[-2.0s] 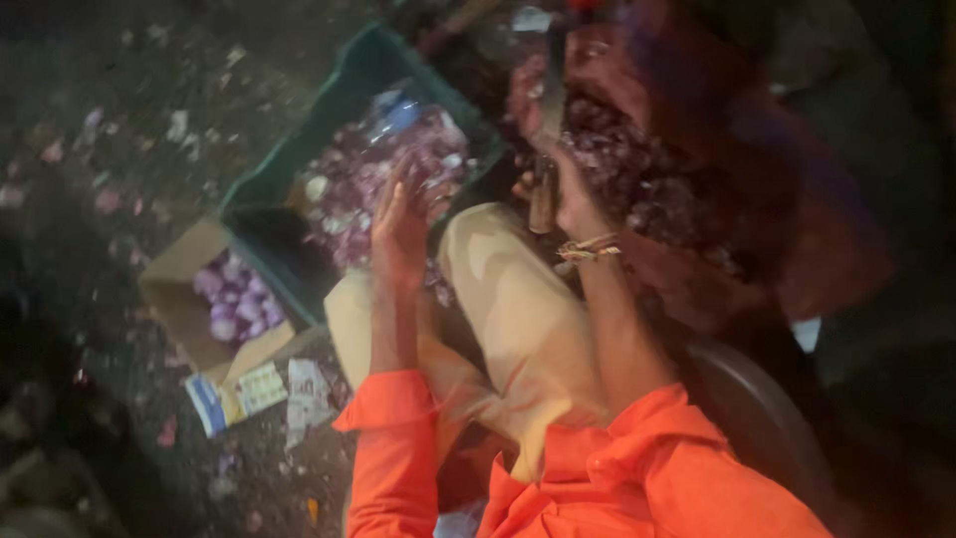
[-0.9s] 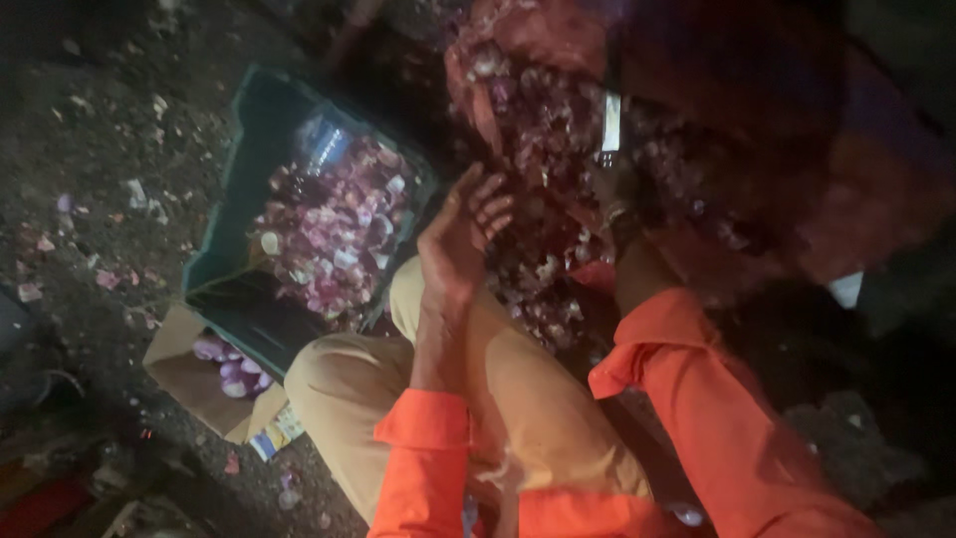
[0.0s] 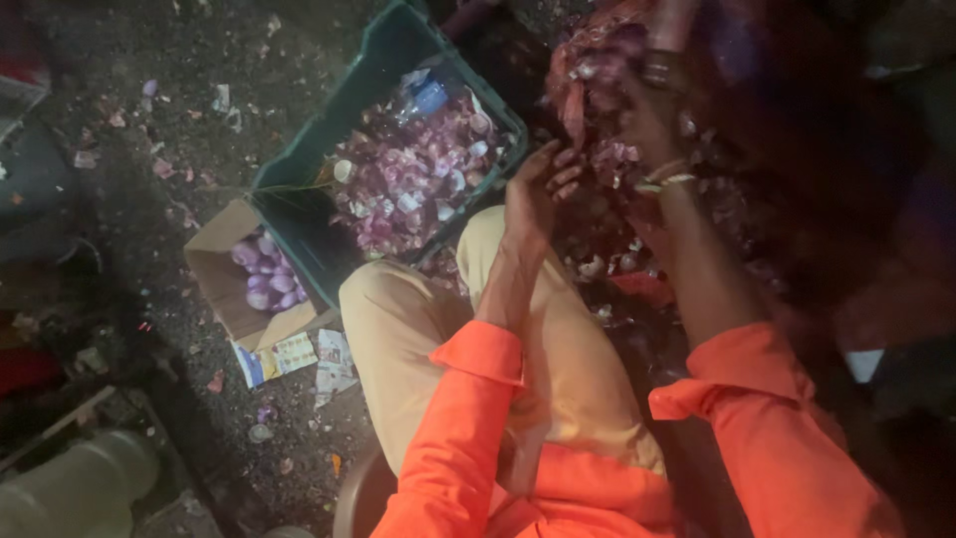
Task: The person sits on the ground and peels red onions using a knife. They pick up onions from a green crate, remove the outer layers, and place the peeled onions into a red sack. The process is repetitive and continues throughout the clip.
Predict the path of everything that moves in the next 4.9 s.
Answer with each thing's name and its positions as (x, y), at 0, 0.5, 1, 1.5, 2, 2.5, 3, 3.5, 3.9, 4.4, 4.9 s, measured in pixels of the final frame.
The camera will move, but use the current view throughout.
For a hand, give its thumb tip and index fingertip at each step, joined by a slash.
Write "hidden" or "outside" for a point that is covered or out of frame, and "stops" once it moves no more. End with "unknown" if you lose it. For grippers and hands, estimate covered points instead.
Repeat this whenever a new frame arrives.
long knife with wooden handle: (671, 33) (654, 105) (649, 163) (650, 153) (652, 142) (654, 129) (502, 42) (366, 136) (410, 124) (397, 128) (411, 114)
small red onion: hidden hidden hidden hidden hidden hidden (508, 148) (391, 201) (403, 199) (407, 206) (390, 204)
left hand: (542, 157)/(557, 141) (525, 156)/(543, 137) (541, 143)/(557, 132) (548, 147)/(564, 135) (550, 146)/(567, 136) (549, 146)/(567, 130) (496, 166)/(523, 165) (380, 196)/(398, 191) (406, 196)/(398, 181) (413, 195)/(411, 182) (375, 208)/(375, 183)
right hand: (619, 66)/(620, 71) (638, 143)/(652, 136) (670, 219)/(685, 208) (637, 253)/(646, 239) (626, 267)/(630, 253) (656, 216)/(667, 196) (511, 168)/(526, 143) (392, 209)/(395, 198) (412, 205)/(410, 183) (413, 202)/(422, 197) (420, 195)/(425, 198)

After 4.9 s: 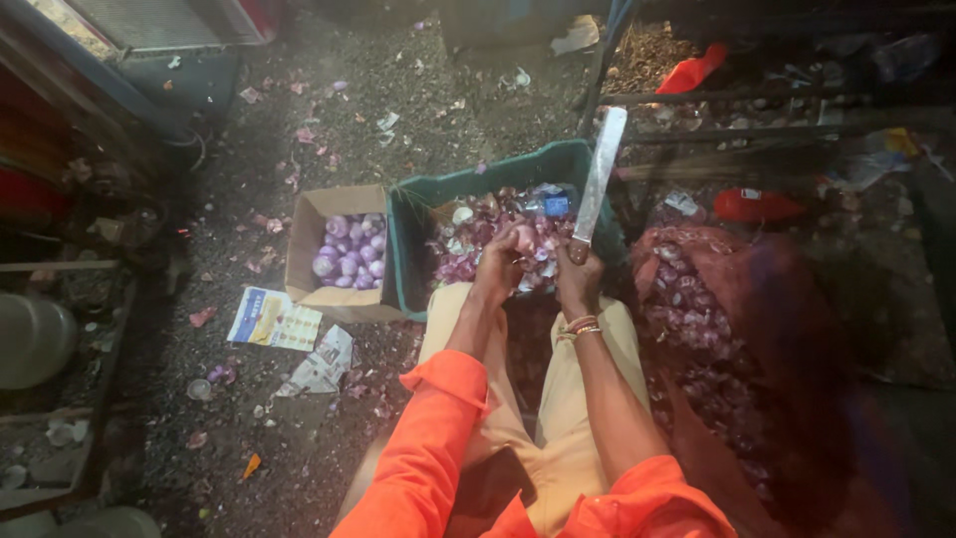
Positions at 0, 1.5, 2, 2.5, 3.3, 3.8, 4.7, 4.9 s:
long knife with wooden handle: (595, 191) (587, 204) (586, 200) (568, 210) (525, 226) (527, 232) (532, 217) (543, 223)
left hand: (515, 232)/(523, 218) (512, 239)/(491, 226) (537, 239)/(546, 241) (497, 220)/(519, 216) (500, 215)/(509, 224) (511, 217)/(527, 225) (507, 220)/(518, 219) (503, 219)/(508, 215)
right hand: (557, 244)/(557, 249) (544, 252)/(548, 240) (543, 253)/(549, 245) (552, 256)/(550, 261) (526, 272)/(527, 283) (526, 271)/(525, 280) (545, 247)/(533, 268) (570, 239)/(541, 268)

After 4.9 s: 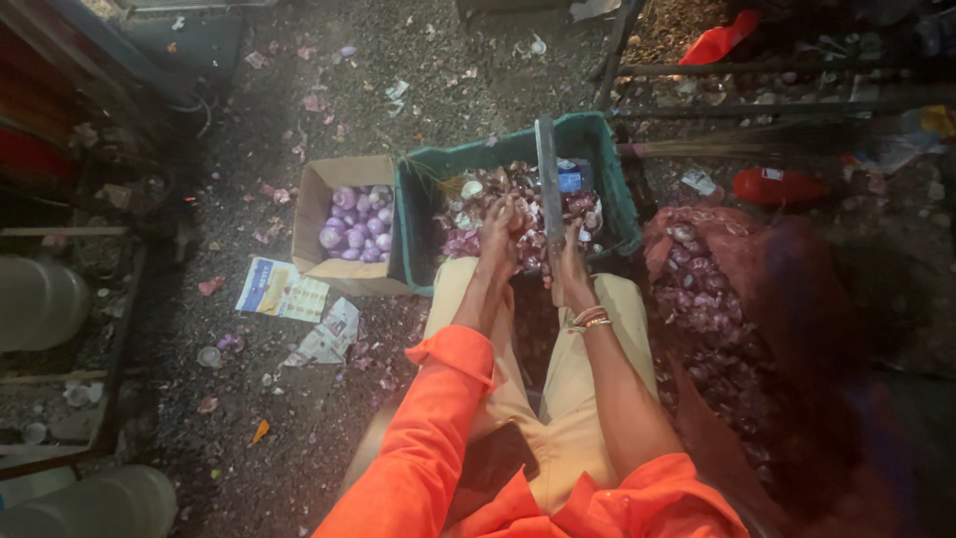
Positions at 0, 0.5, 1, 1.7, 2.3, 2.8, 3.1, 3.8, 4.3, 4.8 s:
long knife with wooden handle: (551, 202) (540, 195) (528, 199) (529, 209) (531, 201) (541, 209) (545, 192) (526, 195) (537, 194) (537, 196)
left hand: (510, 197)/(515, 192) (493, 195)/(509, 186) (498, 193)/(509, 179) (512, 195)/(521, 196) (530, 203)/(536, 200) (504, 201)/(505, 190) (499, 197)/(510, 185) (509, 196)/(507, 175) (520, 200)/(529, 204) (519, 200)/(528, 192)
right hand: (579, 220)/(547, 248) (548, 234)/(536, 254) (533, 243)/(528, 259) (532, 244)/(528, 265) (544, 232)/(533, 257) (550, 235)/(536, 260) (541, 238)/(540, 251) (535, 246)/(539, 255) (532, 245)/(541, 249) (533, 244)/(531, 260)

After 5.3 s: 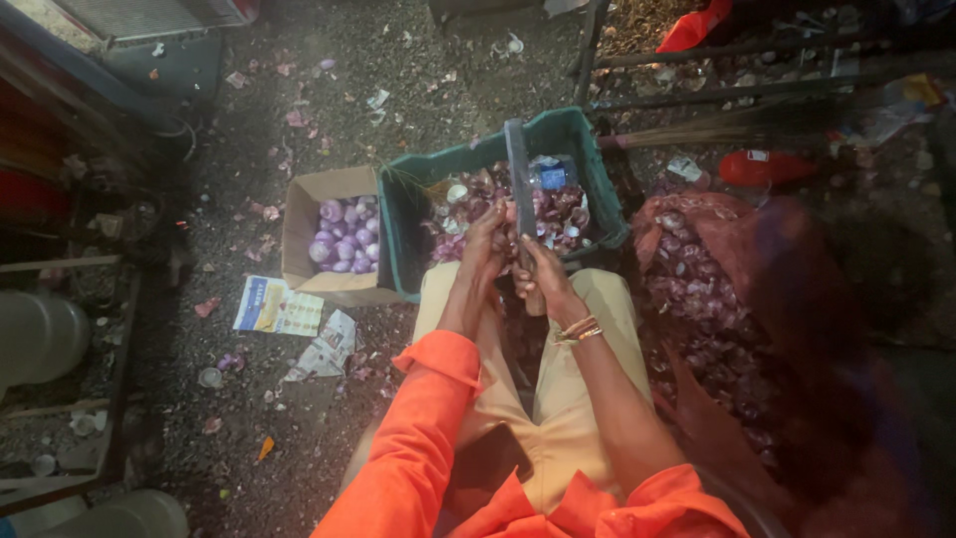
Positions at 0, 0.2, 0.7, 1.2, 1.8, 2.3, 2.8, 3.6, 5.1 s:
long knife with wooden handle: (523, 206) (542, 181) (572, 167) (590, 164) (591, 163) (586, 163) (582, 163) (571, 166) (580, 167)
small red onion: (506, 214) (513, 214) (534, 219) (535, 223) (537, 224) (540, 228) (532, 219) (531, 224) (520, 223)
left hand: (499, 204)/(513, 202) (503, 204)/(508, 188) (528, 224)/(534, 197) (528, 227)/(534, 202) (532, 231)/(537, 203) (536, 236)/(541, 206) (539, 235)/(537, 196) (528, 223)/(530, 214) (526, 221)/(527, 215)
right hand: (526, 239)/(517, 256) (539, 235)/(535, 252) (542, 229)/(545, 234) (552, 233)/(553, 228) (546, 232)/(553, 227) (546, 235)/(554, 227) (545, 233)/(550, 224) (540, 230)/(545, 232) (547, 231)/(555, 234)

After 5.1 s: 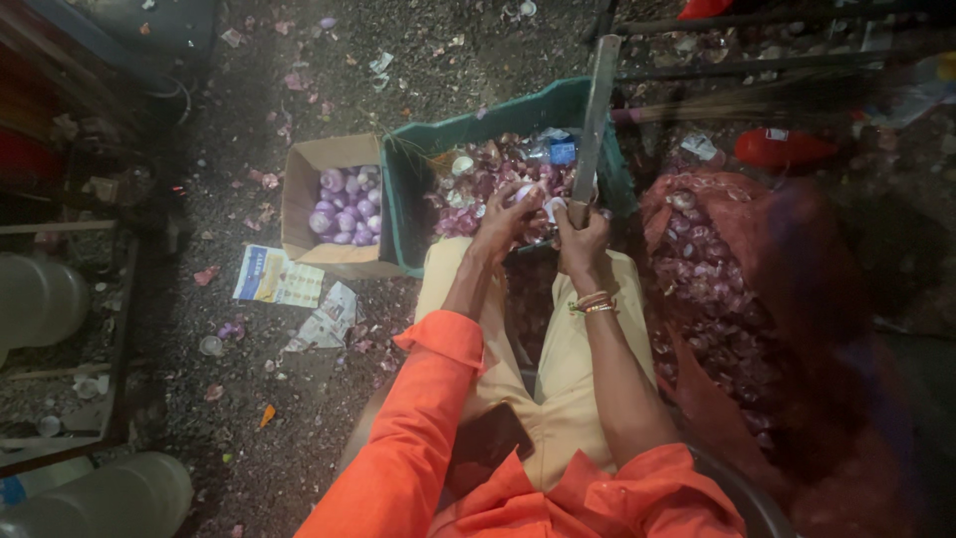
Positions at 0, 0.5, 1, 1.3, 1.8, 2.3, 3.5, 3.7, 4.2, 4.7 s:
long knife with wooden handle: (593, 138) (578, 139) (576, 135) (606, 136) (576, 139) (600, 135) (591, 155) (601, 153) (668, 156) (713, 242)
small red onion: (527, 196) (539, 203) (542, 208) (542, 203) (533, 202) (514, 191) hidden hidden hidden hidden
left hand: (534, 194)/(535, 187) (534, 192)/(545, 193) (543, 204)/(553, 196) (535, 196)/(545, 185) (541, 207)/(544, 186) (516, 195)/(512, 174) (473, 174)/(462, 158) (491, 181)/(481, 161) (504, 190)/(500, 170) (506, 197)/(505, 178)
right hand: (555, 205)/(563, 209) (549, 207)/(552, 210) (549, 211)/(551, 209) (560, 207)/(561, 204) (548, 210)/(555, 208) (561, 199)/(565, 202) (557, 210)/(562, 199) (562, 206)/(566, 206) (609, 193)/(612, 201) (658, 247)/(657, 255)

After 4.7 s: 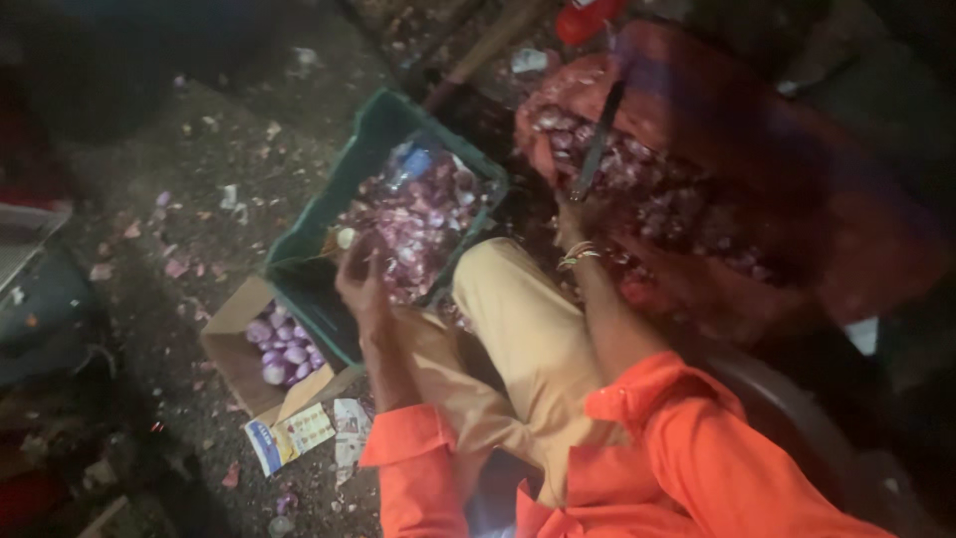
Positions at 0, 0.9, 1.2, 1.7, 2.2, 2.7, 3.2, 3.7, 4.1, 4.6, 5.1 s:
long knife with wooden handle: (596, 149) (678, 211) (691, 214) (590, 82) (414, 153) (390, 175) (381, 200) (389, 188) (381, 196) (397, 182) (423, 159)
pinkish red onion: hidden hidden hidden (546, 169) (420, 225) (411, 238) (381, 237) (411, 235) (393, 249) (406, 247) (416, 240)
left hand: (379, 251)/(368, 235) (409, 232)/(400, 211) (411, 234)/(403, 215) (428, 237)/(411, 215) (393, 228)/(426, 224) (395, 230)/(414, 229) (355, 223)/(371, 223) (407, 222)/(420, 216) (369, 237)/(404, 242) (384, 227)/(404, 230) (383, 229)/(413, 222)
right hand: (554, 185)/(559, 191) (648, 240)/(661, 241) (646, 229)/(658, 232) (552, 179)/(561, 170) (426, 241)/(434, 219) (413, 239)/(418, 240) (406, 258)/(428, 241) (406, 249)/(427, 247) (403, 255)/(416, 258) (409, 247)/(416, 241) (421, 231)/(426, 234)

